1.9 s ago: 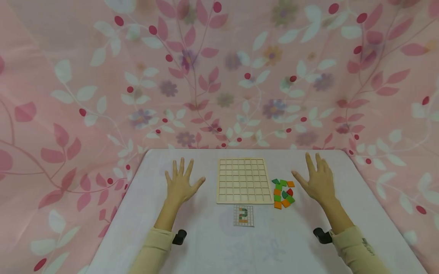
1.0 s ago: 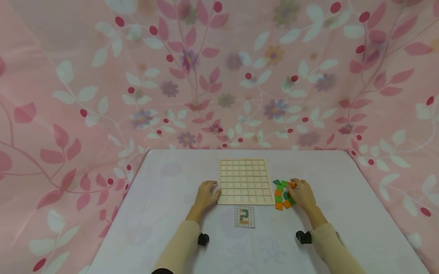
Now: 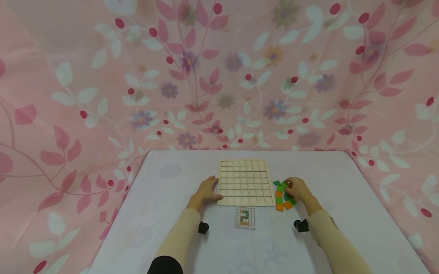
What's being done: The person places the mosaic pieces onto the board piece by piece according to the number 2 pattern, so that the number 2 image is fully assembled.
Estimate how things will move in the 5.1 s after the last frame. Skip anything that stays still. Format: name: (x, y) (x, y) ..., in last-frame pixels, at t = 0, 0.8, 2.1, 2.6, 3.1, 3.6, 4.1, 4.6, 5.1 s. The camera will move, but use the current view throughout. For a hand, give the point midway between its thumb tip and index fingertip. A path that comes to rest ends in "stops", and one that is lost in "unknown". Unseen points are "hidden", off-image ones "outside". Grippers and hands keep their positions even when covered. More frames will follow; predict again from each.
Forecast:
right hand: (284, 188) (278, 183) (272, 183) (279, 184) (280, 186) (277, 184) (274, 186) (274, 185) (270, 178)

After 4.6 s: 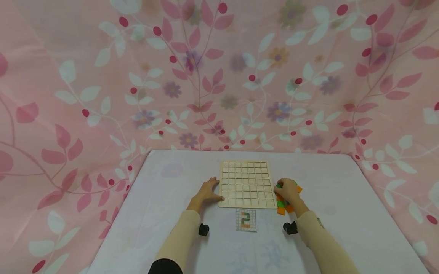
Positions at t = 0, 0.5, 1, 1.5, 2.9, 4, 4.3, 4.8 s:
dark green quarter-circle tile: (279, 186) (275, 179) (257, 173) (251, 171) hidden (251, 171) stops
right hand: (276, 187) (272, 180) (254, 173) (249, 172) stops

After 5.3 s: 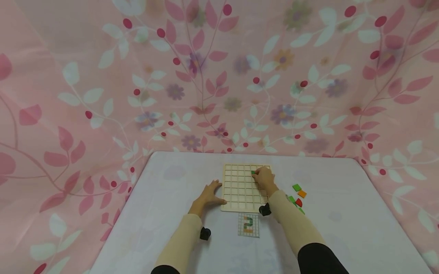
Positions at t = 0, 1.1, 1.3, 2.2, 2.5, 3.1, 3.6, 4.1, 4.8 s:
light green square tile: (297, 187) (299, 185) (298, 185) (261, 172) (252, 172) (247, 173) stops
right hand: (252, 175) (299, 187) (299, 187) (261, 173) (252, 174) (246, 174) (248, 174) (247, 172) (282, 185)

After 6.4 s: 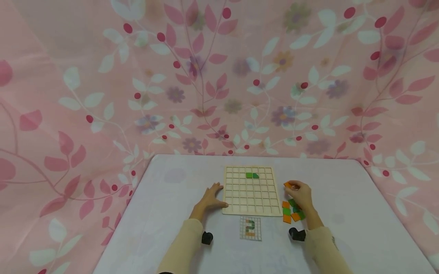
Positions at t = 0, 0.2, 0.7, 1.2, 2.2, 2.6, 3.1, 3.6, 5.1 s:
orange square tile: (288, 186) (276, 180) (254, 174) (242, 176) stops
right hand: (286, 186) (273, 181) (251, 175) (241, 176) (246, 174) (278, 185) (301, 203) (295, 205) (292, 202)

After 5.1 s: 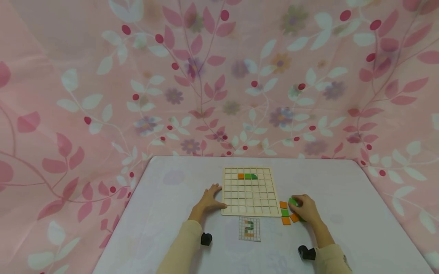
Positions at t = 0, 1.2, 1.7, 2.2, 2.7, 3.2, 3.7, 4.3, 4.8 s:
light green square tile: (294, 202) (280, 188) (262, 180) (258, 181) stops
right hand: (290, 202) (278, 190) (260, 182) (255, 182) (255, 182) (253, 181) (252, 181) (255, 183) (286, 196)

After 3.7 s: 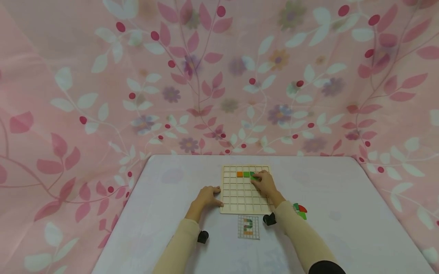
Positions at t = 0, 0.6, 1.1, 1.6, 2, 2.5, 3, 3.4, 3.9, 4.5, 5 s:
red quarter-circle tile: (303, 209) (303, 209) (303, 209) (302, 209) (303, 210) (304, 213) (304, 212) (304, 210) (302, 207) (304, 214) (306, 220)
right hand: (251, 179) (254, 181) (285, 194) (297, 208) (299, 210) (301, 212) (303, 212) (301, 212) (302, 209) (299, 205) (301, 212)

